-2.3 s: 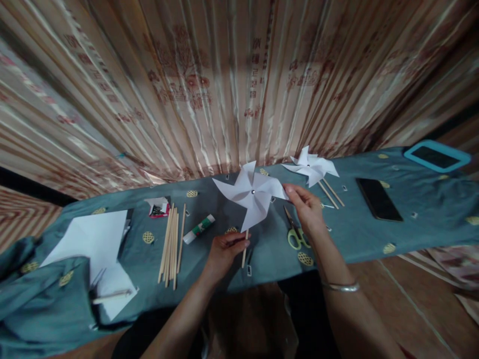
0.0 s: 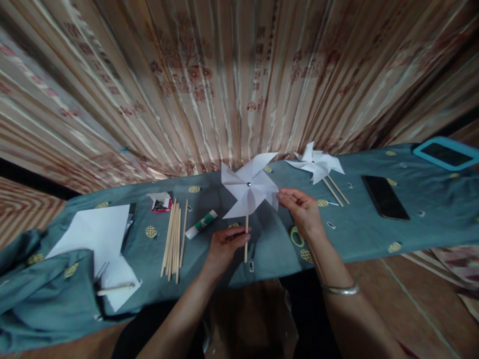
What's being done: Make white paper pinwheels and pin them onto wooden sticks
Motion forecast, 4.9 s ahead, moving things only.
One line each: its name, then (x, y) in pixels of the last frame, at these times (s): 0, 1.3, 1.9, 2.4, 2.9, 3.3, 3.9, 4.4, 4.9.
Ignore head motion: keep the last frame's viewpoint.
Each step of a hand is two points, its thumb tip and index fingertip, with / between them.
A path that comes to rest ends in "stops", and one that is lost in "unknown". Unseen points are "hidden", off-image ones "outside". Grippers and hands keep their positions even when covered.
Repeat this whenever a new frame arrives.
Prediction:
right hand: (277, 196)/(279, 192) (251, 215)/(252, 213) (286, 193)/(286, 197) (281, 196)/(284, 195) (272, 203)/(275, 206) (264, 208)/(267, 214) (253, 217)/(256, 222) (252, 216)/(257, 227) (278, 198)/(278, 196)

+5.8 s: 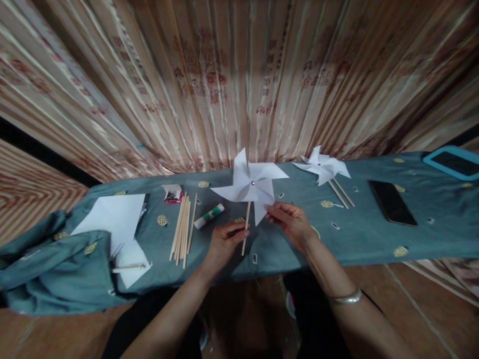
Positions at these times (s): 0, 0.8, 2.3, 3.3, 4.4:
white paper pinwheel on a wooden stick: (252, 184) (260, 186) (252, 185) (255, 186) (284, 147)
left hand: (250, 232)/(249, 226) (256, 235)/(257, 228) (250, 233)/(249, 226) (252, 234)/(252, 227) (251, 221)/(244, 208)
right hand: (267, 209)/(269, 213) (254, 216)/(256, 221) (272, 205)/(271, 208) (254, 215)/(256, 224) (290, 196)/(290, 203)

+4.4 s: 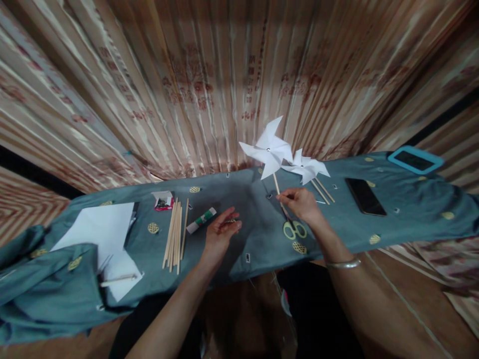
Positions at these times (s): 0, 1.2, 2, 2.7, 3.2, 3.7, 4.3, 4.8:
white paper pinwheel on a wooden stick: (269, 152) (296, 166) stops
square white paper sheet: (102, 228) (102, 228) (102, 228) (102, 228) (109, 231) (129, 215) (238, 244) (242, 244)
left hand: (243, 222)/(236, 210) (246, 230)/(242, 217) (250, 263)/(253, 267) (252, 282)/(260, 279) (257, 267)/(262, 270) (247, 279)/(253, 277) (242, 295)/(244, 291) (229, 269)/(233, 251)
right hand: (278, 197)/(279, 203) (307, 195)/(313, 200) (200, 236)/(202, 242) (120, 210)/(127, 212) (132, 211)/(136, 212) (159, 193)/(161, 196) (251, 221)/(255, 223) (250, 219)/(252, 223)

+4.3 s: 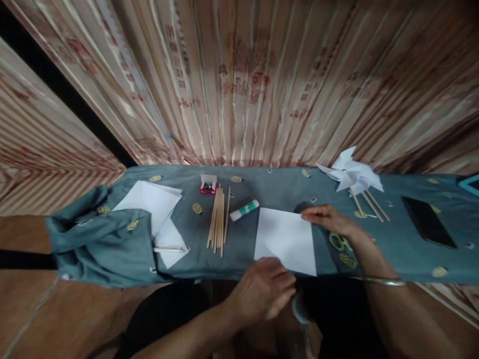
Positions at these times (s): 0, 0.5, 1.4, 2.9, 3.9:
square white paper sheet: (285, 239) (288, 239) (291, 234) (277, 231) (279, 231)
left hand: (294, 291)/(293, 287) (274, 261)/(279, 244) (278, 248)/(284, 242) (286, 274)/(286, 243) (285, 277)/(285, 242)
right hand: (302, 218)/(299, 222) (295, 216)/(294, 221) (309, 252)/(296, 231) (287, 220)/(287, 225) (286, 236)/(291, 217)

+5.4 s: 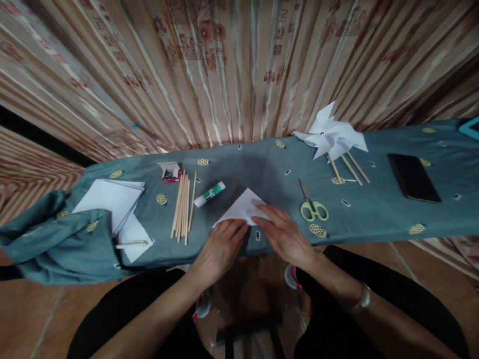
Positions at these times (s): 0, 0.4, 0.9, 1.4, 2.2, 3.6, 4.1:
square white paper sheet: (247, 210) (247, 212) (249, 212) (252, 217) (261, 208) (253, 215) (251, 212)
left hand: (239, 239)/(249, 227) (235, 241)/(240, 230) (219, 228)/(220, 219) (231, 223)/(237, 196) (250, 223)/(263, 230) (239, 229)/(240, 211) (256, 250)/(262, 230)
right hand: (267, 227)/(251, 220) (273, 234)/(257, 229) (290, 214)/(282, 204) (271, 221)/(267, 208) (292, 215)/(272, 199) (269, 210)/(269, 212) (266, 204)/(266, 208)

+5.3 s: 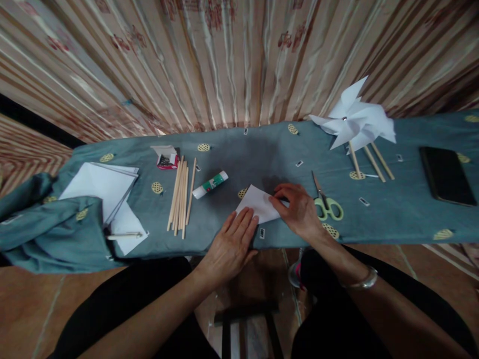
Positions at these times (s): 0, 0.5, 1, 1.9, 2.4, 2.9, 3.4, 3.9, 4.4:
square white paper sheet: (257, 204) (258, 203) (259, 205) (256, 210) (251, 207) (265, 203) (256, 168) (259, 158) (246, 146)
left hand: (255, 250)/(259, 219) (253, 250)/(258, 220) (253, 249)/(262, 221) (224, 247)/(225, 218) (232, 216)/(230, 199) (261, 224)/(263, 231) (252, 179)/(242, 177) (249, 162)/(238, 164) (227, 154)/(219, 153)
right hand: (272, 196)/(272, 202) (267, 215)/(271, 195) (269, 216)/(274, 195) (294, 207)/(288, 195) (286, 206)/(282, 204) (311, 199)/(303, 199) (321, 198)/(323, 193) (325, 209)/(330, 203) (323, 207)/(320, 201)

